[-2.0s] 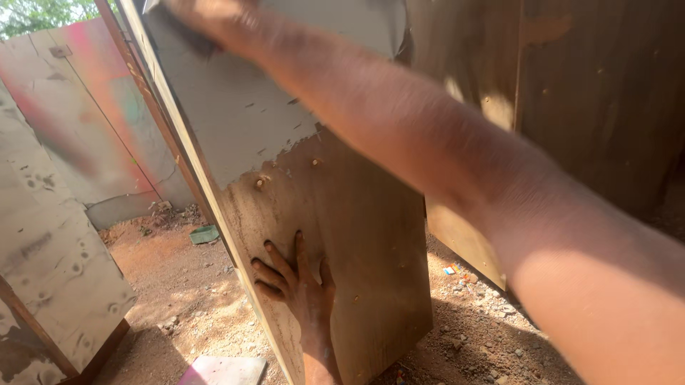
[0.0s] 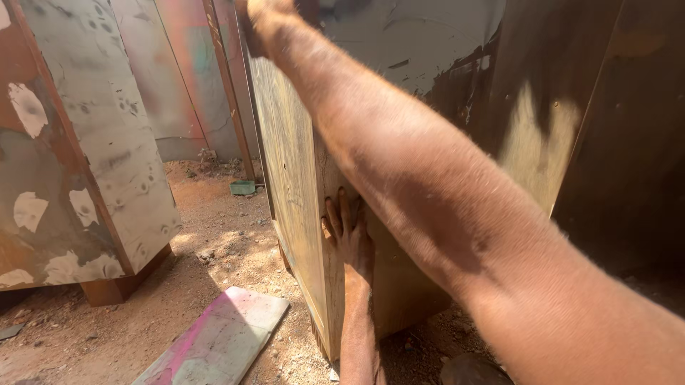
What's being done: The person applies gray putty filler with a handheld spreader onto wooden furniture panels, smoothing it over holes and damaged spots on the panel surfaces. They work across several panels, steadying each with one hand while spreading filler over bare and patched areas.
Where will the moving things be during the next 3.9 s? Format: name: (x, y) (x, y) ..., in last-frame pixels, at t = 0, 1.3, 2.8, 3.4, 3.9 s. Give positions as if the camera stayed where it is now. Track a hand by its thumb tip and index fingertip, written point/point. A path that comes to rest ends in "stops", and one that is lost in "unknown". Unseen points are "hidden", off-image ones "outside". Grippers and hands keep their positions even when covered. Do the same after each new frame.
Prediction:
metal putty spreader: (248, 27) (459, 77) (342, 69) (513, 71) (414, 131)
left hand: (342, 199)/(352, 163) (362, 223)/(345, 206) (373, 206)/(351, 187) (366, 213)/(343, 193) (364, 217)/(346, 192)
right hand: outside (475, 102)/(464, 89) (372, 65)/(356, 67) (531, 90)/(516, 76) (405, 169)/(405, 147)

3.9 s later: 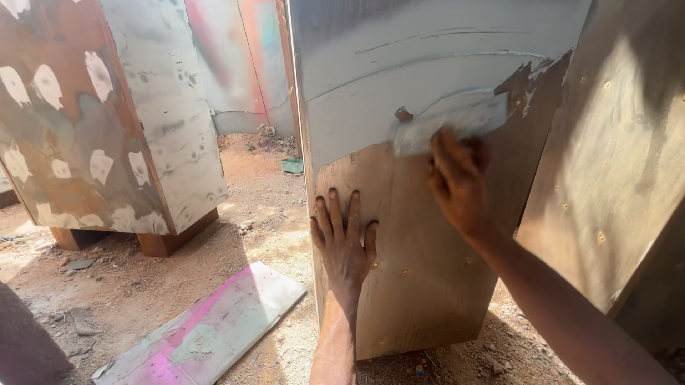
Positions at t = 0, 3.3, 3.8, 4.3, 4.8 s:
metal putty spreader: (449, 123) hidden (358, 104) (304, 87) (546, 65)

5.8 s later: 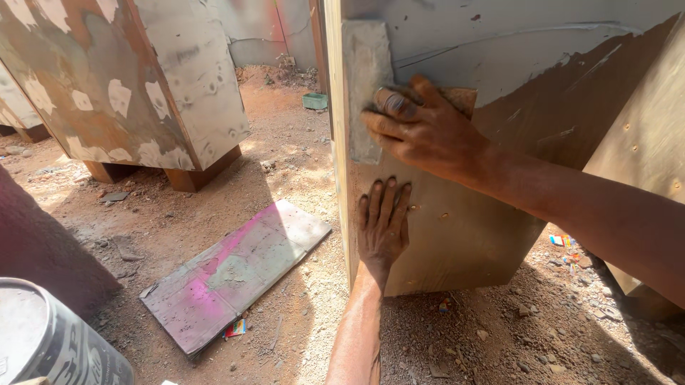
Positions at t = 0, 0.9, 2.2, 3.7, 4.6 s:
metal putty spreader: (367, 92) outside (319, 25) (458, 221) (549, 143)
left hand: (408, 198)/(414, 165) (414, 204)/(412, 174) (419, 206)/(414, 172) (381, 260)/(389, 246) (381, 262)/(393, 246)
right hand: (397, 138)/(377, 130) outside (301, 62)/(317, 77) (447, 262)/(443, 238) (561, 170)/(538, 157)

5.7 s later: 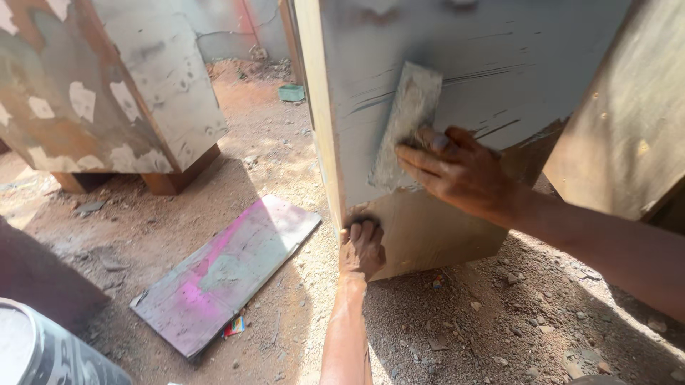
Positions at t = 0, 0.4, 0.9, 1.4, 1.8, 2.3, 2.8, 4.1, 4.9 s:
metal putty spreader: (407, 126) (356, 94) (556, 68) (576, 156) (461, 212) (491, 224) hidden (452, 234) (477, 175)
left hand: (380, 238)/(385, 218) (384, 237)/(386, 220) (384, 231)/(391, 218) (383, 227)/(384, 220) (394, 213)/(387, 220) (412, 231)/(398, 241) (428, 226)/(417, 237) (365, 233)/(364, 224) (369, 256)/(364, 245)
right hand: (421, 173)/(408, 163) (381, 139)/(373, 131) (566, 119)/(553, 104) (565, 185)/(564, 165) (446, 238)/(442, 217) (503, 230)/(493, 221) unknown

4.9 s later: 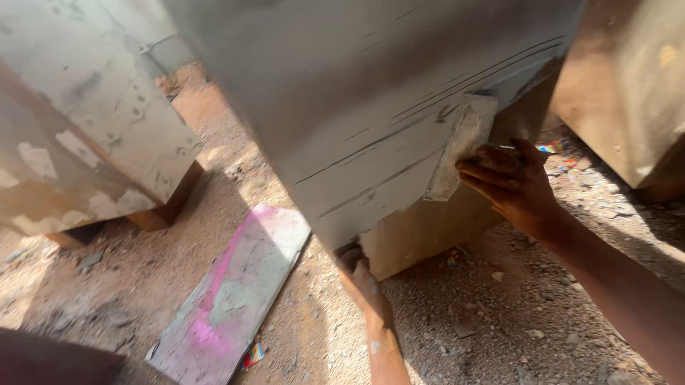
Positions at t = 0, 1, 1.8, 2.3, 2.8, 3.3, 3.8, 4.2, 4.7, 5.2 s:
metal putty spreader: (461, 147) (530, 110) (264, 237) (410, 247) (477, 222) (444, 215) (452, 188) (326, 263) (481, 218) (541, 197)
left hand: (364, 258)/(358, 247) (409, 229)/(393, 237) (197, 156)/(189, 124) (262, 167)/(208, 139) (416, 172)/(394, 117) (417, 185)/(422, 165) (393, 188)/(401, 169) (290, 194)/(290, 171) (378, 180)/(381, 157) (405, 186)/(411, 160)
right hand: (467, 177)/(452, 169) (516, 114)/(533, 99) (253, 282)/(258, 248) (397, 286)/(397, 256) (462, 241)/(477, 213) (436, 253)/(438, 230) (419, 224)/(442, 195) (291, 277)/(316, 262) (460, 235)/(466, 227) (556, 207)/(555, 195)

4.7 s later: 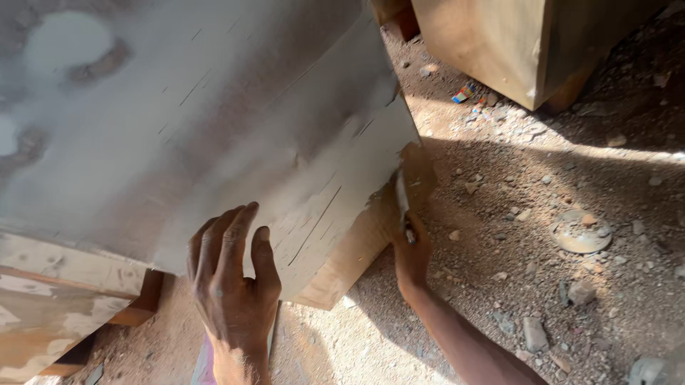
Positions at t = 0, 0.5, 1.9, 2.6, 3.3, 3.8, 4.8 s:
metal putty spreader: (402, 198) (443, 160) (403, 131) (264, 312) (387, 196) (405, 185) (313, 285)
left hand: (258, 231)/(250, 210) (293, 220)/(286, 196) (275, 218)/(258, 184) (153, 283)/(106, 263) (239, 226)/(218, 206) (308, 206)/(297, 179) (231, 254)/(210, 231)
right hand: (390, 222)/(394, 211) (456, 165)/(454, 152) (399, 151)/(403, 132) (257, 365)/(252, 339) (379, 220)/(379, 195) (399, 224)/(401, 202) (286, 314)/(305, 284)

